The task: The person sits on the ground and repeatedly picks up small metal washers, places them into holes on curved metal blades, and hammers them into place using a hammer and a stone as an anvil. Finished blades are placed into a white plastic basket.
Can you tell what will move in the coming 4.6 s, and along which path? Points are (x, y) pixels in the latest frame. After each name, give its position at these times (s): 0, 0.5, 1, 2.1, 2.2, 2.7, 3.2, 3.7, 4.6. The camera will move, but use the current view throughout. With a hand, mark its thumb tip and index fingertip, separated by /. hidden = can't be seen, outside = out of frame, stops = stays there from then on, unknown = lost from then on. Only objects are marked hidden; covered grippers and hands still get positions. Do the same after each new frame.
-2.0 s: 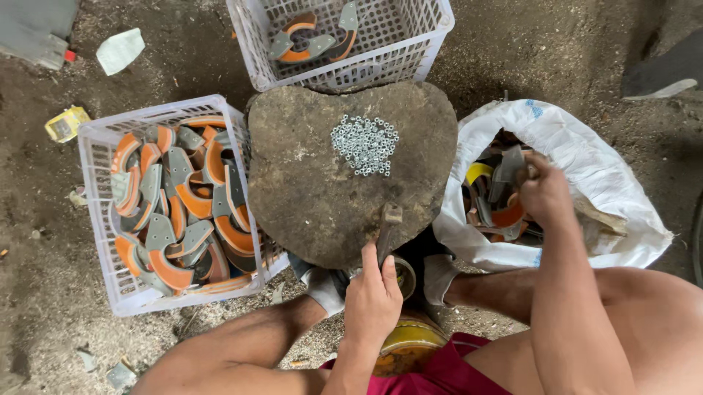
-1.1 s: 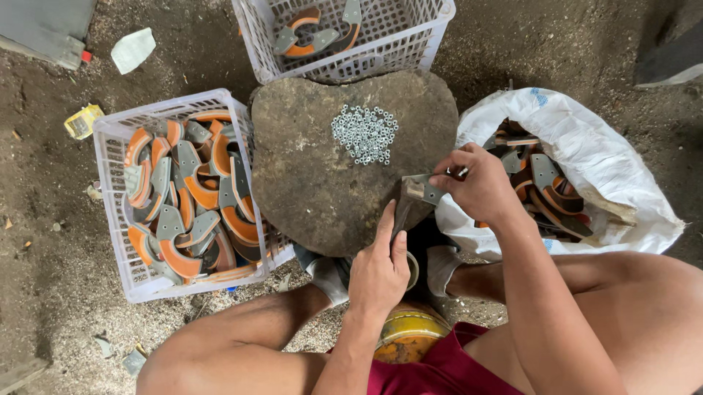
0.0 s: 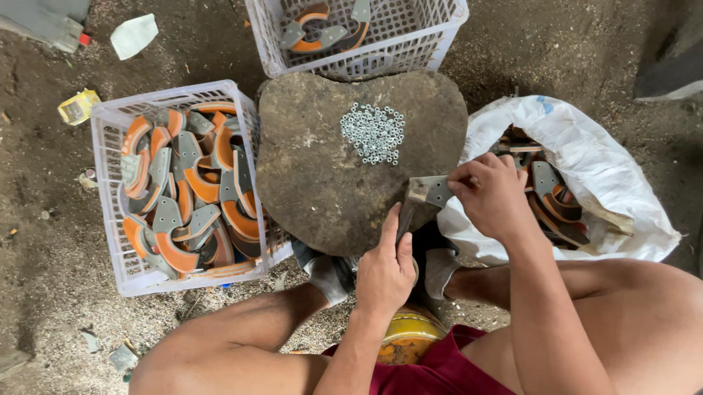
hammer: (411, 206) (410, 204) (409, 203) (449, 195) (449, 215) (453, 202) (411, 199) stops
curved orange and grey blade: (443, 191) (442, 189) (457, 187) (466, 181) (467, 181) (466, 181) (448, 184) (434, 196) (441, 186)
small metal washer: hidden hidden hidden hidden hidden hidden hidden (396, 133) (439, 191)
left hand: (408, 234)/(395, 201) (409, 233)/(395, 200) (409, 233)/(396, 201) (436, 241)/(421, 197) (440, 240)/(427, 196) (444, 229)/(432, 186) (410, 232)/(394, 194) stops
right hand: (452, 186)/(454, 183) (448, 188)/(443, 178) (458, 184)/(466, 157) (466, 182)/(469, 174) (466, 182)/(469, 174) (468, 182)/(470, 172) (458, 176)/(463, 163) (400, 136)/(401, 130) (450, 198)/(441, 187)

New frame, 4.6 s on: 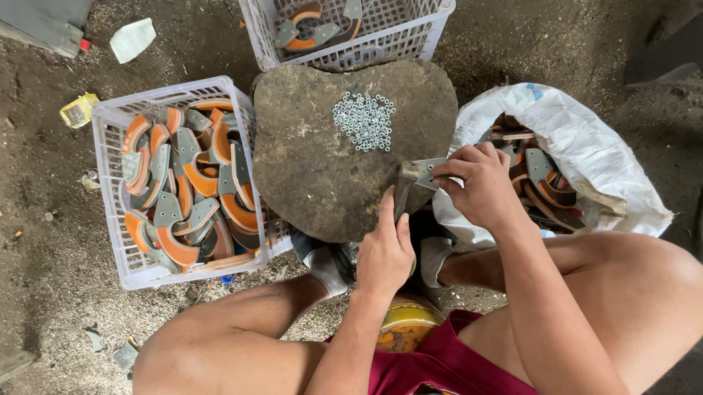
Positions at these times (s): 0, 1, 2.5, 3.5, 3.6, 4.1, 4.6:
hammer: (404, 187) (405, 184) (405, 186) (404, 187) (406, 185) (450, 208) (443, 208)
curved orange and grey blade: (434, 172) (433, 171) (433, 170) (445, 169) (449, 168) (440, 170) (445, 168)
left hand: (406, 217)/(389, 185) (405, 217)/(389, 186) (405, 217)/(389, 186) (405, 217)/(388, 188) (406, 216)/(390, 187) (436, 234)/(423, 193) (432, 229)/(420, 188)
right hand: (444, 185)/(434, 175) (439, 186)/(433, 178) (436, 191)/(434, 179) (450, 171)/(461, 147) (450, 172)/(452, 167) (450, 179)/(458, 170) (455, 176)/(458, 164)

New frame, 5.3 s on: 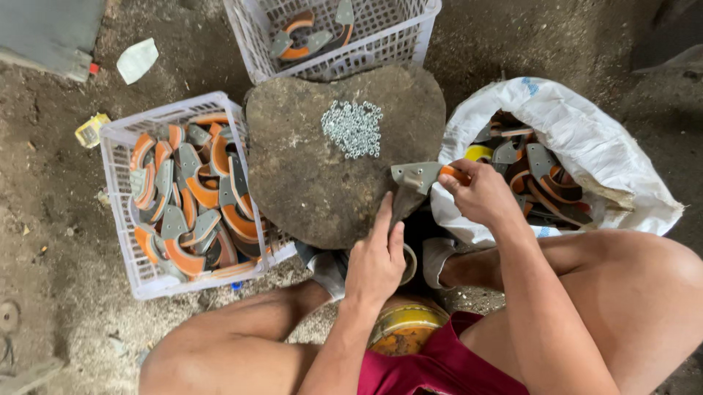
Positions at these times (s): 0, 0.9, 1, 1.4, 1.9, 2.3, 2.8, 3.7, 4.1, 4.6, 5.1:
hammer: (404, 197) (408, 209) (410, 210) (403, 210) (403, 211) (404, 210) (404, 210) (369, 200) (394, 188) (393, 184) (390, 183)
curved orange and grey blade: (437, 172) (431, 173) (434, 173) (412, 181) (412, 181) (407, 182) (403, 181) (430, 174) stops
small metal washer: hidden hidden hidden hidden (382, 149) (395, 177) (395, 178) hidden hidden hidden hidden
left hand: (401, 226)/(388, 191) (407, 241)/(392, 218) (406, 241)/(391, 218) (401, 240)/(382, 217) (401, 240)/(384, 221) (403, 241)/(384, 220) (403, 241)/(384, 221) (375, 233)/(356, 205) (395, 219)/(381, 181) (391, 213)/(376, 175) (387, 218)/(373, 185)
right hand: (441, 178)/(452, 170) (436, 178)/(447, 181) (436, 178)/(449, 180) (407, 144)/(410, 136) (385, 152)/(387, 147) (405, 178)/(401, 170) (406, 180)/(397, 174) (444, 176)/(451, 180) stops

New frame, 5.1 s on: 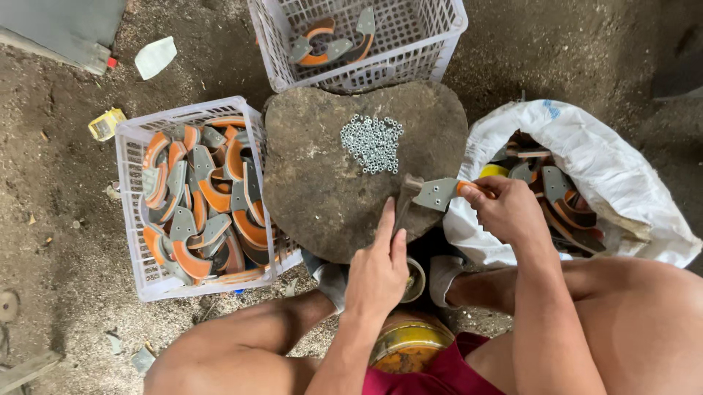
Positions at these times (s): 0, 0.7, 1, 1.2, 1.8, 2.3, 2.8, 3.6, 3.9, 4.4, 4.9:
hammer: (406, 197) (389, 230) (387, 233) (385, 234) (384, 230) (402, 207) (413, 208) stops
curved orange and grey blade: (455, 190) (367, 4) stops
curved orange and grey blade: hidden hidden hidden (519, 175) (508, 186) (437, 189) stops
small metal washer: hidden hidden hidden hidden hidden hidden hidden hidden (398, 131) (442, 179) (437, 178)
left hand: (402, 233)/(389, 198) (388, 260)/(376, 237) (387, 262)/(375, 242) (386, 263)/(373, 243) (385, 261)/(373, 242) (400, 244)/(389, 222) (413, 239)/(398, 227) stops
right hand: (463, 189)/(470, 194) (498, 75)/(512, 78) (511, 181)/(531, 169) (507, 188)/(528, 163) (506, 147)/(520, 124) (435, 187)/(425, 173) (434, 150)/(435, 138) (438, 150)/(437, 142) (400, 135)/(403, 126) (447, 184)/(449, 174) (442, 183)/(441, 173)

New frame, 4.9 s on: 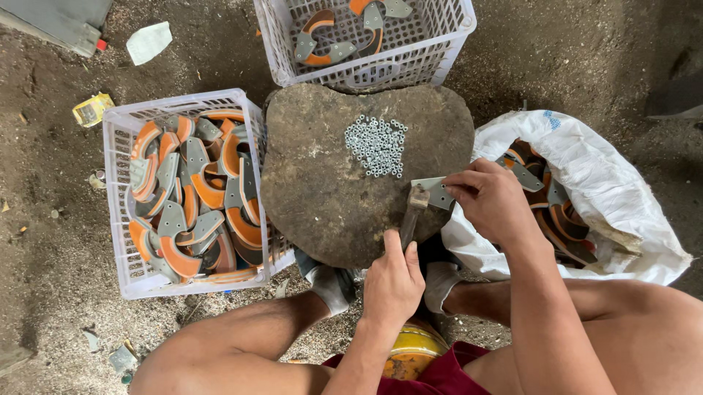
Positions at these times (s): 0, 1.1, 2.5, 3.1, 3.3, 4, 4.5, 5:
hammer: (414, 212) (448, 212) (416, 203) (419, 216) stops
curved orange and grey blade: (444, 191) (463, 191) (462, 183) (440, 198) (440, 198) (452, 188) stops
small metal washer: hidden hidden hidden hidden (399, 133) (440, 198) stops
left hand: (415, 244)/(399, 237) (444, 241)/(431, 203) (413, 244)/(402, 210) (415, 252)/(400, 234) stops
right hand: (449, 191)/(447, 180) (472, 193)/(476, 188) (472, 191)/(475, 189) (410, 139)/(410, 128) (403, 136)/(403, 127) (445, 202)/(443, 194) (447, 204)/(442, 196) (445, 208)/(444, 198)

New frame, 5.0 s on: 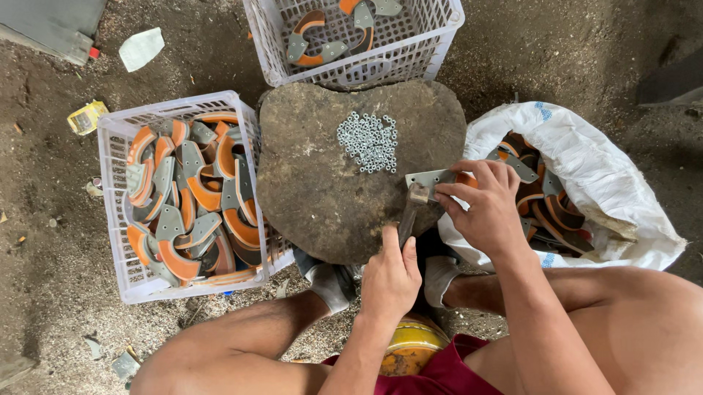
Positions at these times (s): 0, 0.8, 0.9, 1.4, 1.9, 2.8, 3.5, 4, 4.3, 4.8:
hammer: (412, 208) (426, 208) (445, 210) (430, 199) (433, 203) (453, 228) (439, 203) (444, 246) (423, 205) (412, 211)
left hand: (413, 240)/(397, 231) (418, 246)/(403, 210) (430, 256)/(414, 216) (424, 238)/(410, 214) (428, 252)/(413, 233) (445, 270)/(432, 247) (432, 237)/(416, 220) (442, 250)/(425, 234) (422, 239)/(403, 231) (411, 244)/(397, 243)
right hand: (441, 199)/(440, 190) (459, 193)/(470, 177) (465, 194)/(468, 176) (462, 193)/(469, 176) (461, 193)/(469, 178) (467, 195)/(467, 178) (462, 195)/(469, 177) stops

